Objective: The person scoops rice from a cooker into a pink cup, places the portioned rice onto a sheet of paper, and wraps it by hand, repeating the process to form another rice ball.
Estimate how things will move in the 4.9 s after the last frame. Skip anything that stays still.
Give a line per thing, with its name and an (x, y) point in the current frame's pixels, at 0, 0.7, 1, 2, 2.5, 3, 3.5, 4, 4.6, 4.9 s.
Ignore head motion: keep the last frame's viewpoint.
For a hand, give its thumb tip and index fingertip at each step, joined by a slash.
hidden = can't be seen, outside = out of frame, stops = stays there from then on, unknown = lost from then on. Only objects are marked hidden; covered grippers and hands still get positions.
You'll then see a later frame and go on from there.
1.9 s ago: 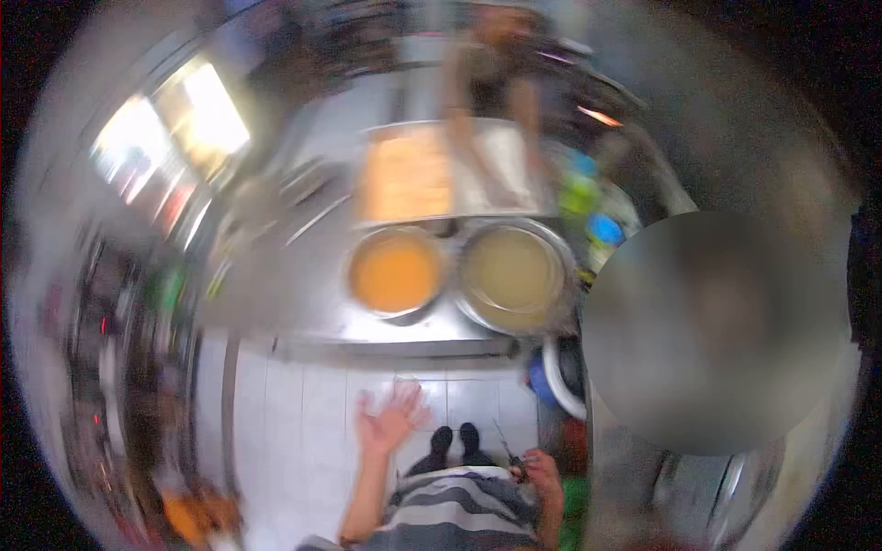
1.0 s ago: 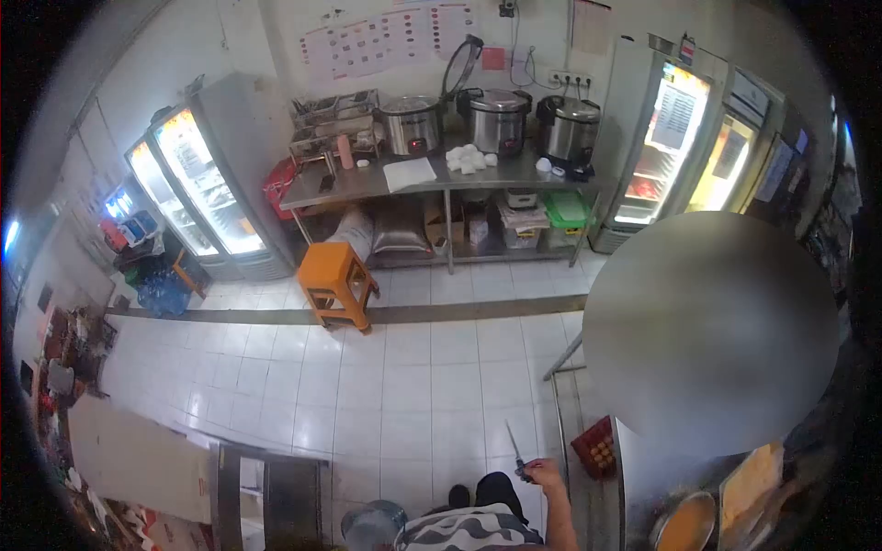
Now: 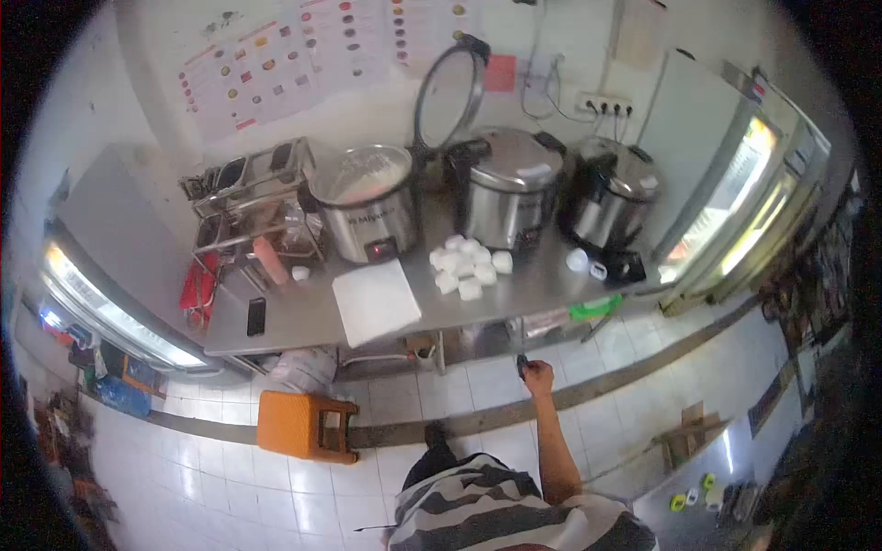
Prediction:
black-handled scissors: (522, 361) (532, 274) (530, 272) (525, 271) stops
pink cup with handle: (364, 187) (364, 187) (364, 187) (346, 160) (313, 217) (299, 220) (323, 211) (316, 209) (317, 217) (315, 217)
white rice paddle: hidden (381, 198) (381, 198) (381, 198) (374, 195) (395, 157) (398, 179) (380, 190) (388, 176) (373, 208)
left hand: (390, 521)/(395, 522) (387, 314)/(370, 299) (386, 312)/(370, 295) (312, 224)/(315, 218) (320, 217)/(324, 216) (309, 217)/(311, 218) (322, 211)/(326, 212) (320, 207)/(323, 208) (322, 216)/(324, 216) (322, 215)/(324, 215)
right hand: (524, 368)/(526, 369) (533, 284)/(542, 285) (537, 277)/(543, 277) (346, 167)/(348, 166) (388, 196)/(382, 189) (390, 158)/(390, 157) (400, 174)/(402, 172) (383, 192)/(384, 189) (391, 175)/(390, 172) (380, 204)/(378, 206)

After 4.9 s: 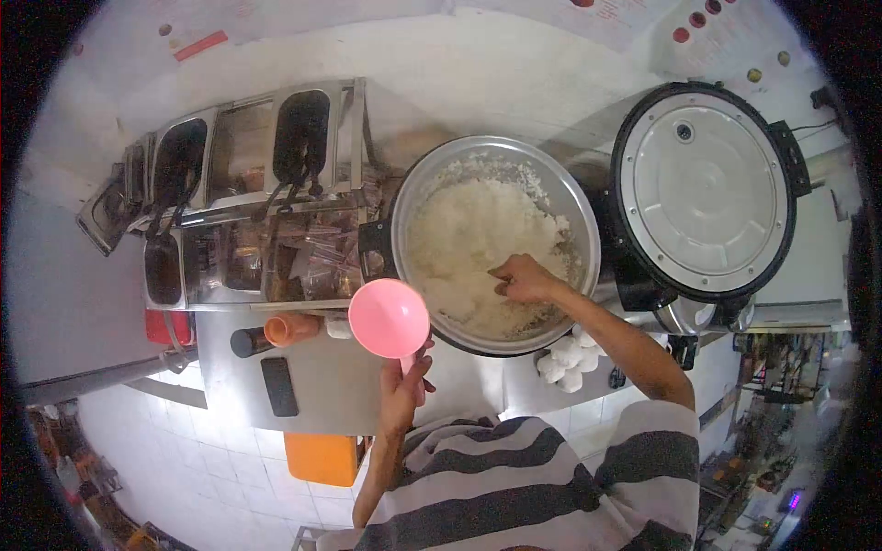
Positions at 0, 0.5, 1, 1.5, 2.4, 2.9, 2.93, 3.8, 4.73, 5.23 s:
pink cup with handle: (390, 321) (375, 324) (381, 327) (382, 324) (491, 233) (478, 227) (478, 226) (478, 210) (379, 396) (341, 467)
white rice paddle: (487, 280) (466, 275) (492, 289) (448, 280) (536, 219) (533, 262) (533, 257) (577, 246) hidden hidden
portion of white rice: hidden hidden hidden hidden (500, 229) (513, 222) (513, 219) (499, 209) (387, 456) (349, 529)
left hand: (426, 360)/(420, 337) (422, 361)/(422, 345) (426, 359)/(422, 343) (426, 359)/(424, 343) (506, 297)/(510, 291) (509, 290)/(506, 291) (509, 291)/(506, 291) (500, 276)/(499, 276) unknown
right hand: (508, 289)/(495, 278) (471, 307)/(461, 288) (498, 299)/(510, 300) (464, 291)/(471, 290) (567, 276)/(557, 232) (565, 311)/(542, 274) (567, 308)/(544, 272) (580, 293)/(568, 257) unknown

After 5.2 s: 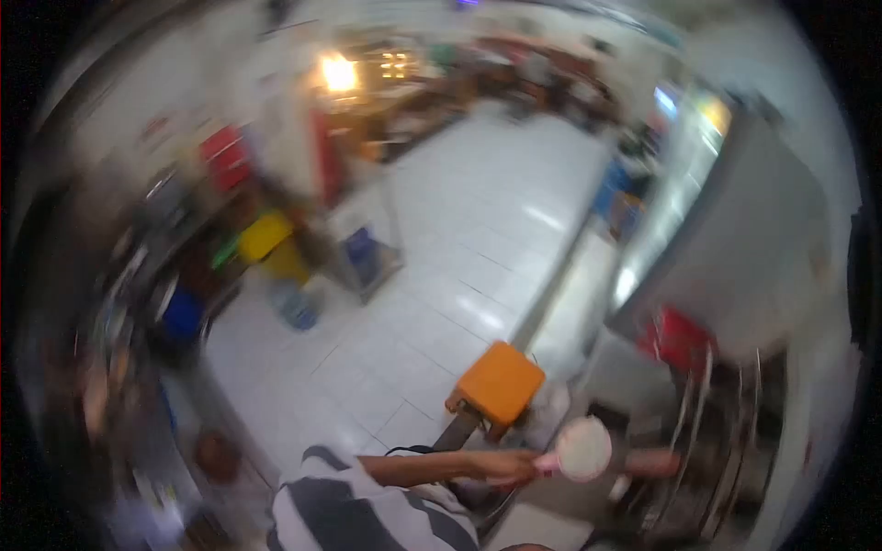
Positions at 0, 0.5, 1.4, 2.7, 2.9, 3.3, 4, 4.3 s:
pink cup with handle: (580, 450) (486, 541) outside stops
white wrapping paper sheet: (540, 530) (540, 530) (540, 530) (540, 530) (540, 530) (547, 547) (534, 545) (542, 543)
portion of white rice: (584, 448) outside (558, 544) (558, 544) (558, 544) (558, 544) (558, 544) hidden
left hand: (531, 473)/(539, 476) (481, 534)/(473, 538) (528, 507)/(542, 500) (541, 516)/(545, 519) (534, 514)/(543, 519) (534, 509)/(540, 514) (507, 531)/(522, 539) (498, 534)/(522, 546)
right hand: outside/(651, 543) (500, 547)/(506, 533) outside outside outside outside outside outside

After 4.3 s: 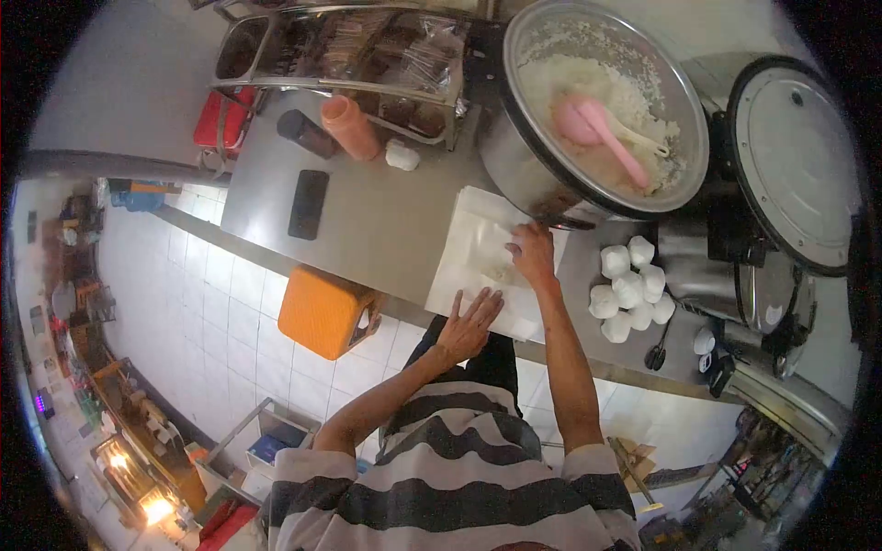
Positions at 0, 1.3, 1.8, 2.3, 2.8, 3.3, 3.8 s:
white wrapping paper sheet: (496, 266) (492, 288) (494, 292) (489, 296) (489, 294) (489, 291) (497, 299)
left hand: (486, 335)/(501, 303) (477, 290)/(484, 276) (465, 282)/(473, 267) (461, 301)/(472, 285) (465, 287)/(472, 283) (471, 281)/(473, 279) (481, 299)/(490, 280)
right hand: (513, 244)/(517, 232) (501, 317)/(500, 305) (525, 290)/(524, 279) (516, 316)/(516, 299) (517, 313)/(513, 301) (515, 290)/(511, 283) (523, 305)/(530, 287)

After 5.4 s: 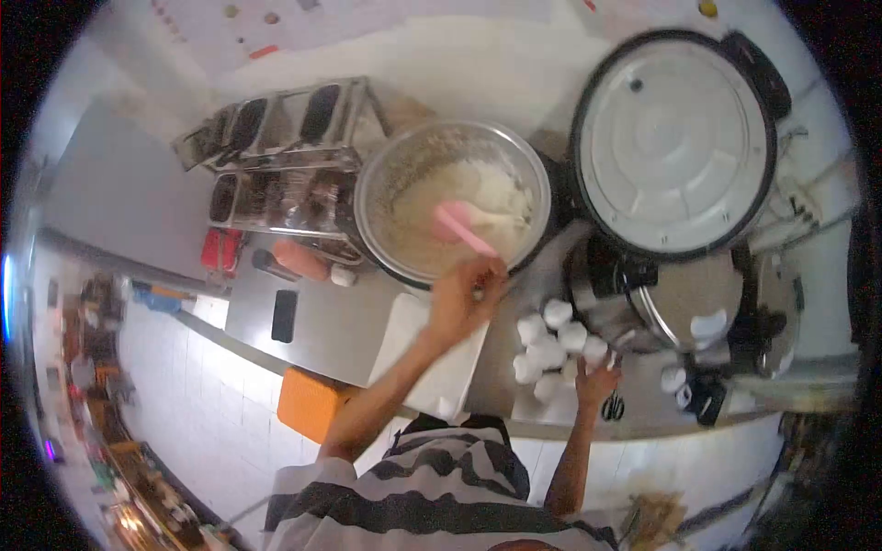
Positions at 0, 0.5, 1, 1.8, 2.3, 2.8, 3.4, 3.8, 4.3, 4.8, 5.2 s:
pink cup with handle: (456, 222) (412, 177) (283, 362) (319, 330) (362, 296) (366, 278) (362, 278) (364, 281) (371, 283) (369, 280) (366, 269)
white rice paddle: (493, 218) (466, 214) (482, 179) (472, 211) (466, 199) (449, 230) (456, 244) (461, 253) (468, 266) (446, 246) (440, 226)
left hand: (499, 281)/(499, 271) (407, 205)/(408, 199) (292, 380)/(288, 369) (324, 347)/(321, 334) (400, 289)/(395, 293) (403, 276)/(396, 276) (405, 275)/(400, 278) (410, 279)/(395, 277) (412, 282)/(401, 278) (408, 277)/(404, 279) (400, 275)/(393, 277)
right hand: (583, 356)/(613, 348) (484, 217)/(483, 199) (482, 185)/(477, 174) (462, 209)/(464, 204) (464, 195)/(462, 190) (442, 221)/(437, 214) (436, 210)/(432, 208) (453, 242)/(448, 236) (455, 248)/(460, 251) (420, 226)/(430, 227) (433, 225)/(435, 225)

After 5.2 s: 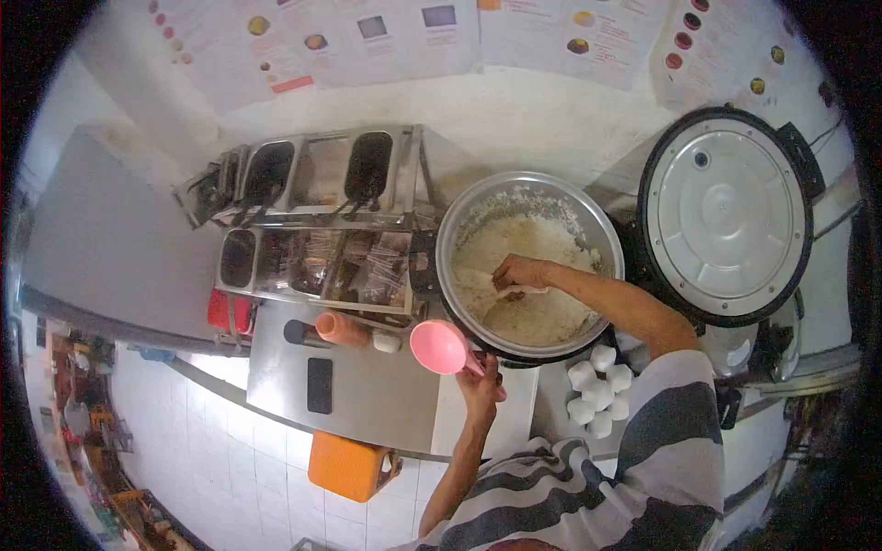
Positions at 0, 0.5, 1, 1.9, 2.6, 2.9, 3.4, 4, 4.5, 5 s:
pink cup with handle: (441, 347) (485, 311) (524, 268) (528, 252) (530, 252) (531, 252) (541, 253) (549, 297) (552, 416) (495, 407)
white rice paddle: (493, 284) (563, 238) (547, 242) (556, 236) (544, 241) (537, 250) (548, 241) (545, 261) (542, 275) (542, 275)
portion of white rice: hidden (535, 247) (531, 258) (550, 256) (553, 254) (559, 253) (558, 252) (569, 311) (553, 421) (461, 436)
left hand: (491, 358)/(482, 358) (488, 355)/(485, 336) (541, 300)/(532, 283) (545, 292)/(534, 281) (545, 300)/(528, 280) (542, 297)/(526, 276) (548, 299)/(531, 276) (549, 351)/(535, 325) (541, 463)/(537, 456) (440, 445)/(427, 437)
right hand: (503, 293)/(503, 291) (572, 250)/(560, 245) (586, 306)/(564, 271) (615, 293)/(591, 261) (596, 299)/(580, 260) (582, 310)/(574, 273) (595, 306)/(590, 267) (589, 294)/(581, 271) (560, 414)/(541, 408) (495, 422)/(513, 410)

